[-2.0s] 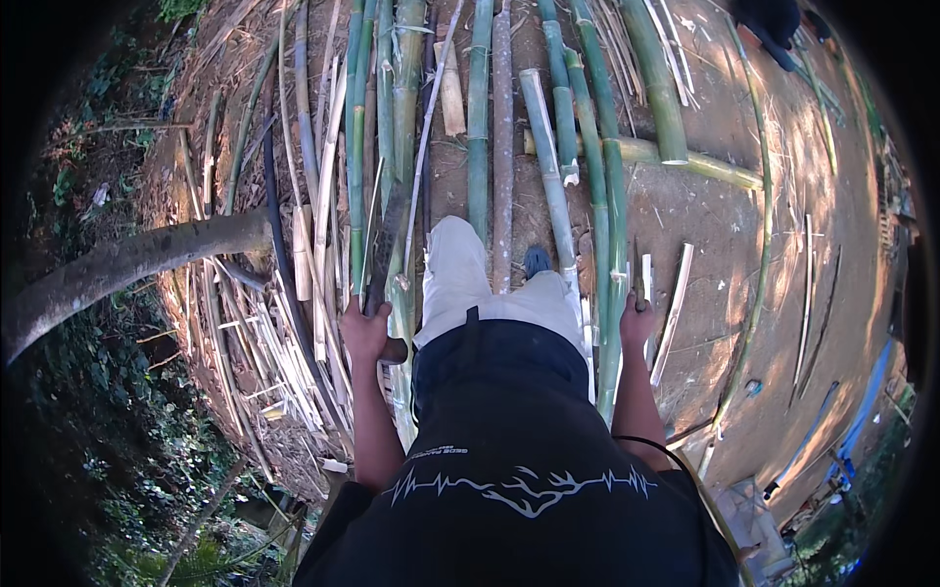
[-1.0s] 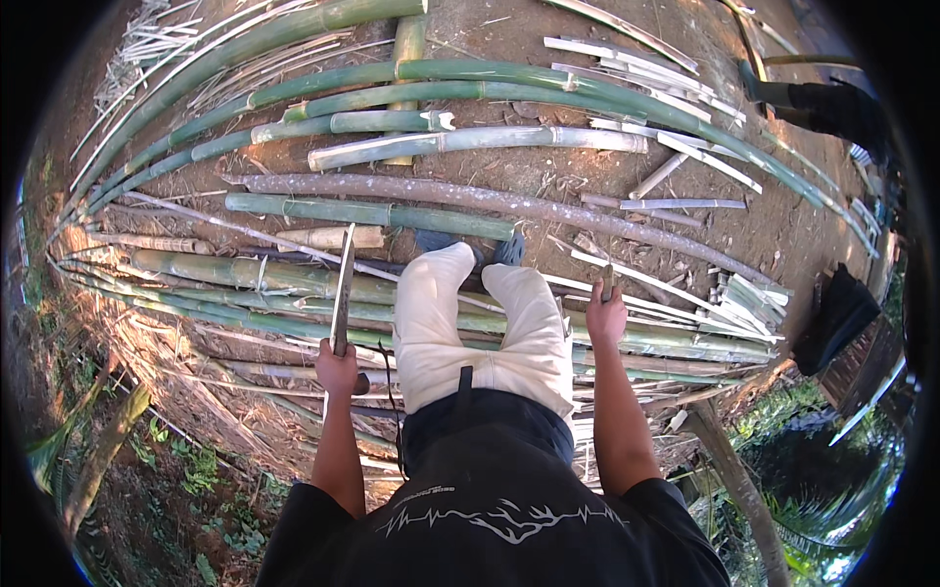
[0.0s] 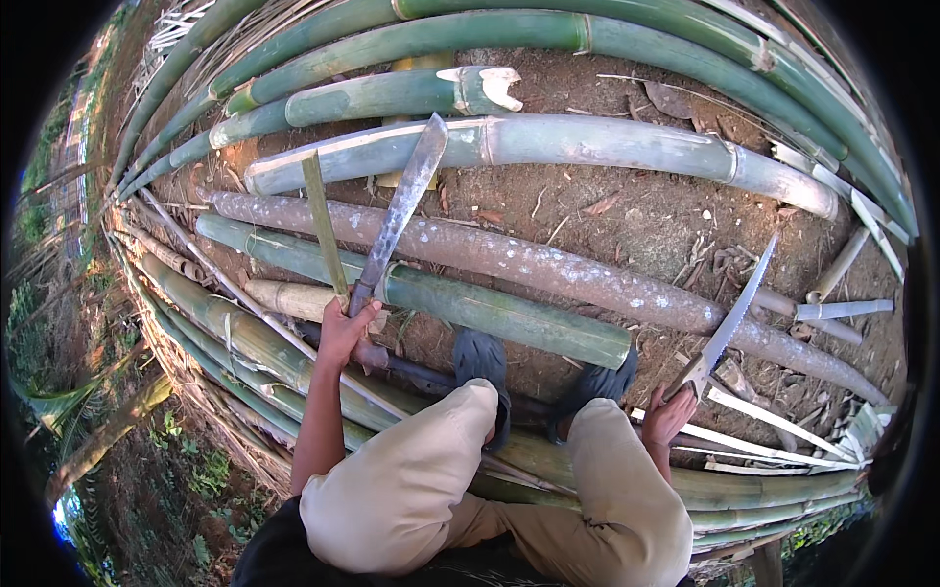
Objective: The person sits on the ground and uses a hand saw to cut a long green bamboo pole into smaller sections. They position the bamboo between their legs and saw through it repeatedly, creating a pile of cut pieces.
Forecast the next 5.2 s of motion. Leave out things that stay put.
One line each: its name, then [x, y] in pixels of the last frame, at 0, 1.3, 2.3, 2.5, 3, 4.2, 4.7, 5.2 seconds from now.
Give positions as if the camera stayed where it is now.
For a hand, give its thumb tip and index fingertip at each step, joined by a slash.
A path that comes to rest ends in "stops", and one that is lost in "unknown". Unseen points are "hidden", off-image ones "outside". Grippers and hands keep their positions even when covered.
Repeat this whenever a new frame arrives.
machete with curved brown handle: [394, 227] [257, 231] [297, 222] [298, 210] [295, 195] [327, 200] [499, 228] [642, 304]
hand saw with wooden handle: [730, 323] [736, 348] stops
flat split bamboo strip: [332, 257] [230, 303] [278, 268] [282, 252] [297, 249] [320, 255] [417, 264] [562, 233]
thick green bamboo pole section: [411, 288] [436, 260] [486, 208] [489, 207] [489, 204] [515, 191] [528, 192] [528, 192]
left hand: [377, 302]/[369, 297] [294, 303]/[287, 309] [323, 267]/[320, 264] [323, 252]/[320, 247] [317, 230]/[317, 234] [351, 236]/[348, 238] [505, 302]/[493, 291] [532, 297]/[527, 287]
right hand: [663, 383]/[681, 385] [604, 306]/[582, 260] [673, 278]/[679, 224] [651, 273]/[651, 215] [666, 256]/[671, 208] [687, 235]/[702, 190] [558, 310]/[547, 281] [594, 308]/[580, 303]

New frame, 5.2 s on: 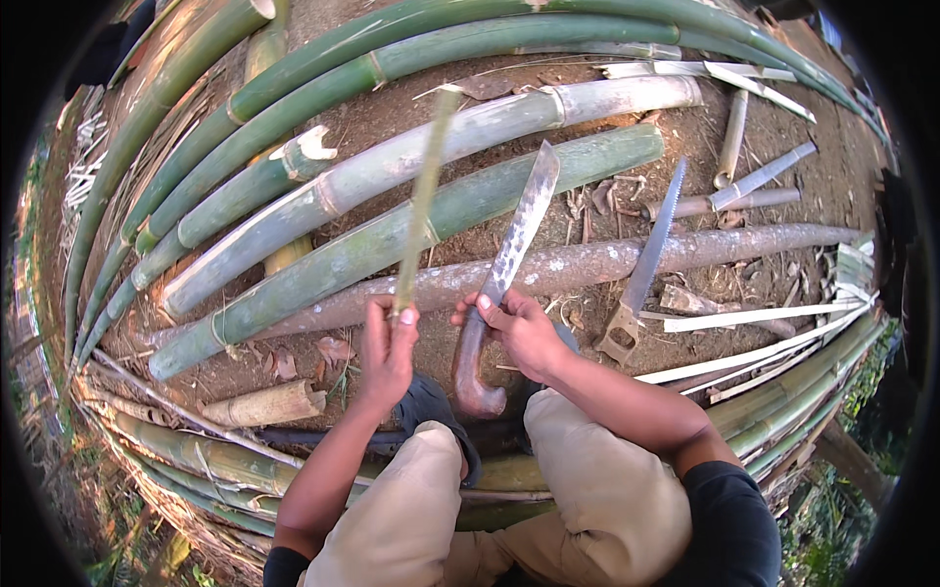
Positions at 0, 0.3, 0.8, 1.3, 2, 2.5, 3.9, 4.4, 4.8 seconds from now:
machete with curved brown handle: [507, 264] [534, 289] [491, 306] [499, 288] stops
flat split bamboo strip: [413, 242] [462, 216] [539, 176] [526, 165] [536, 169] [527, 173] [526, 172] [525, 171] [532, 172]
left hand: [409, 311]/[406, 306] [436, 249]/[425, 252] [559, 166]/[556, 164] [573, 152]/[568, 146] [418, 233]/[411, 206] [409, 239]/[405, 210] [395, 243]/[393, 220] [445, 245]/[430, 208] [523, 172]/[499, 147]
right hand: [480, 298]/[467, 301] [513, 344]/[506, 344] [497, 349]/[504, 337] [606, 164]/[601, 128] [611, 160]/[598, 137] [634, 130]/[664, 129] [653, 140]/[661, 135] stops

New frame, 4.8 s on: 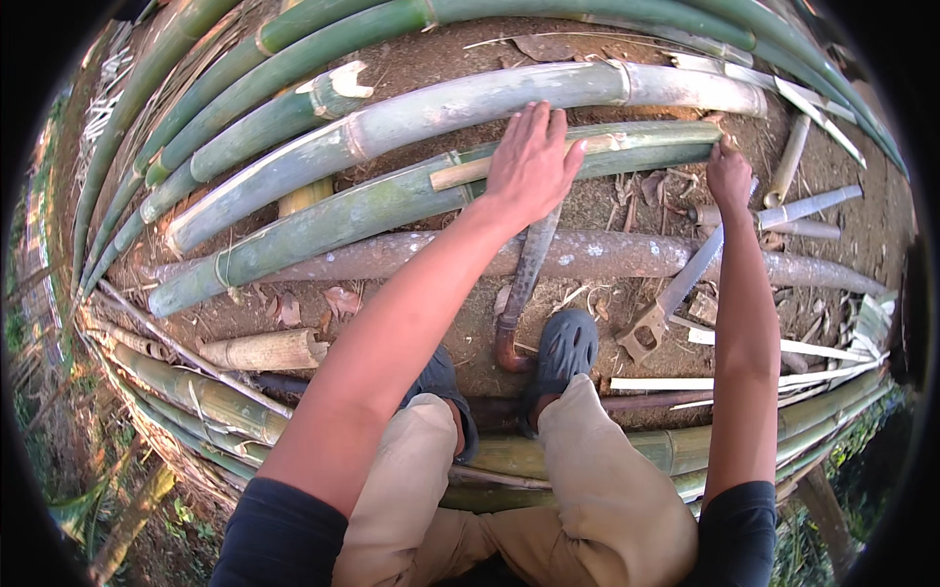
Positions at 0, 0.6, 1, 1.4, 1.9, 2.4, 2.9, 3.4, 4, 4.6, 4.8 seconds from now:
machete with curved brown handle: [529, 267] [529, 267] [529, 267] [542, 261] [521, 327] [522, 325] [691, 374] [703, 250] [747, 251] [753, 224] [755, 230]
flat split bamboo strip: [583, 147] [595, 155] [583, 150] [588, 151] [591, 162] [603, 160] [593, 155] [580, 150] [579, 149] [578, 152] [586, 154]
left hand: [578, 144]/[554, 113] [575, 114]/[568, 84] [566, 112]/[559, 73] [574, 110]/[564, 73] [585, 119]/[578, 92] [603, 176]/[599, 150] [591, 168]/[581, 145] [579, 166]/[563, 148] stops
right hand: [714, 141]/[717, 143] [719, 149]/[726, 142] [697, 156]/[703, 157] [507, 344]/[534, 339] [507, 373]/[518, 387] [525, 384]/[541, 387] [691, 410]/[692, 410] [671, 290]/[661, 298] [728, 276]/[723, 288] [744, 261]/[734, 268] [746, 263]/[739, 269]

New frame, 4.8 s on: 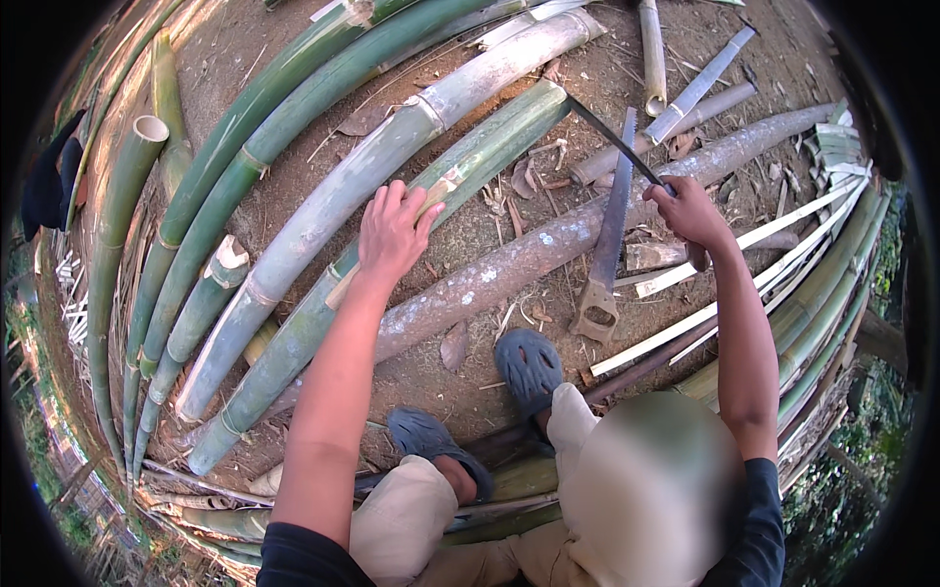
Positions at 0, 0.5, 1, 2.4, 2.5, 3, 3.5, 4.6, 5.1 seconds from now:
machete with curved brown handle: [632, 156] [633, 151] [636, 150] [638, 167] [663, 194] [641, 257] stops
hand saw with wooden handle: [609, 235] [609, 235] [609, 235] [609, 235] [609, 235] [610, 242] [631, 283] [470, 529] [369, 320]
left hand: [439, 207]/[417, 203] [438, 207]/[418, 202] [439, 206]/[418, 202] [448, 203]/[438, 193] [452, 202]/[442, 190] [444, 194]/[427, 180] [433, 197]/[420, 182] [447, 194]/[436, 171] [447, 194]/[436, 172]
right hand: [653, 189]/[653, 198] [658, 182]/[658, 193] [659, 182]/[659, 192] [652, 213]/[651, 228] [660, 249]/[665, 255] [603, 309]/[619, 283] [660, 366]/[668, 334] [502, 535]/[502, 493] [464, 455]/[470, 414]

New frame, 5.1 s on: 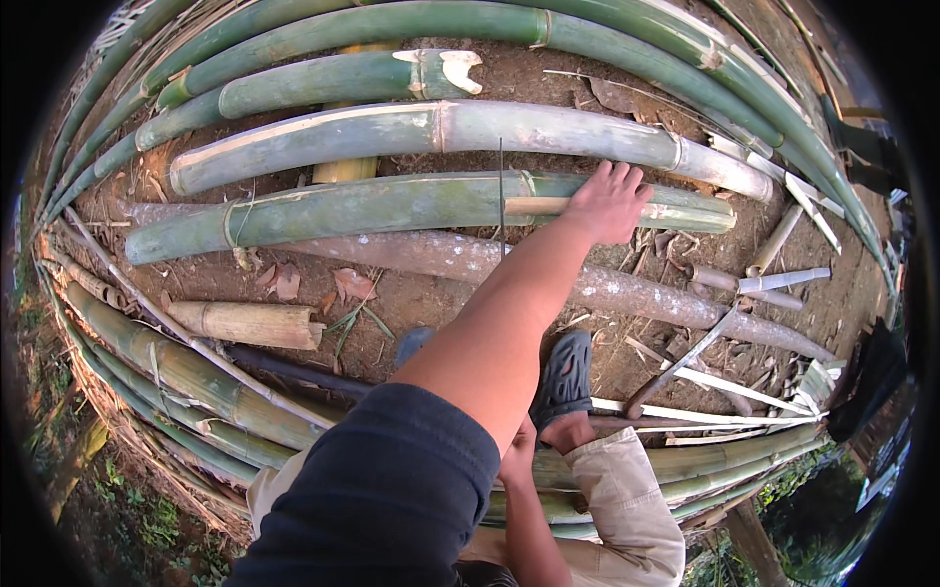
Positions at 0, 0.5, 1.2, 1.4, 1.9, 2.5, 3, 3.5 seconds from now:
hand saw with wooden handle: [502, 242] [510, 235] [498, 249] [491, 218] [484, 354] [642, 361] [599, 339] [570, 299]
flat split bamboo strip: [639, 211] [634, 210] [637, 212] [633, 209] [644, 209] [250, 240] [236, 256] [240, 339]
left hand: [637, 212]/[637, 189] [636, 212]/[637, 189] [640, 211]/[640, 189] [635, 207]/[634, 186] [641, 205]/[657, 195] [259, 282]/[244, 278] [256, 364]/[246, 358] [276, 434]/[262, 419]
right hand: [490, 414]/[512, 380] [498, 394]/[511, 366] [483, 394]/[494, 373] [485, 391]/[497, 368] [520, 435]/[528, 400] [699, 413]/[694, 372] [630, 413]/[649, 389] [599, 382]/[622, 355]

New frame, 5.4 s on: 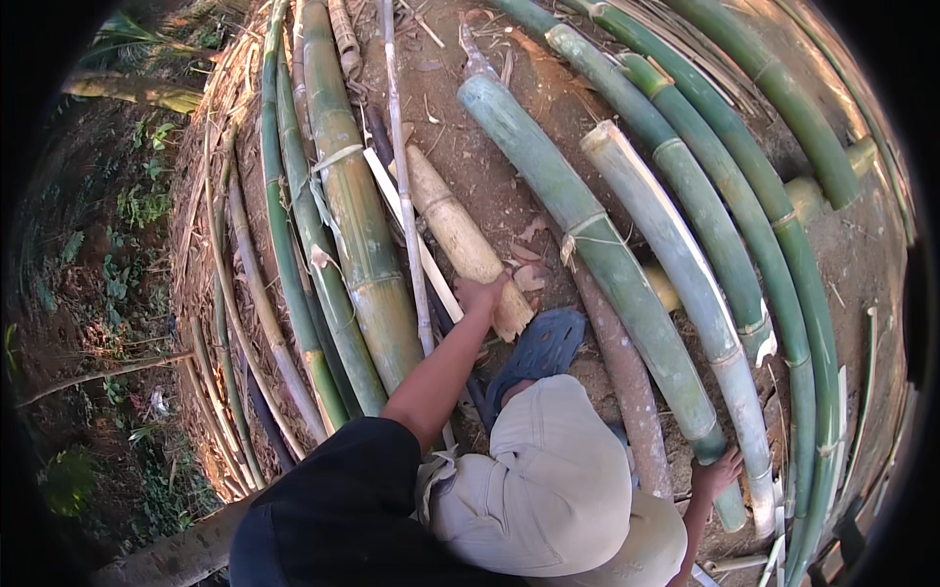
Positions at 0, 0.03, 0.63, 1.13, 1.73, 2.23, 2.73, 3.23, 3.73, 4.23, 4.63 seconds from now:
thick green bamboo pole section: [620, 279] [623, 279] [618, 279] [620, 290] [633, 303] [639, 310] [642, 311] [619, 281] [605, 276] [598, 273] [606, 265]
short dry tan bamboo piece: [461, 242] [463, 240] [462, 244] [453, 251] [465, 242] [458, 243] [467, 266] [398, 181] [354, 81] [386, 98] [386, 98]
left hand: [510, 274]/[464, 283] [511, 273]/[463, 282] [488, 261]/[470, 267] [491, 284]/[458, 281] [506, 269]/[448, 271] [480, 245]/[476, 251] [429, 251]/[492, 255] [408, 191]/[424, 199] [370, 101]/[341, 107] [419, 201]/[405, 202] [436, 235]/[438, 253]
right hand: [702, 460]/[734, 444] [701, 462]/[735, 445] [695, 466]/[731, 444] [693, 466]/[729, 444] [691, 455]/[730, 433] [687, 455]/[726, 433] [692, 449]/[730, 430] [711, 442]/[728, 431] [704, 461]/[731, 450] [700, 476]/[728, 458] [701, 474]/[730, 455]

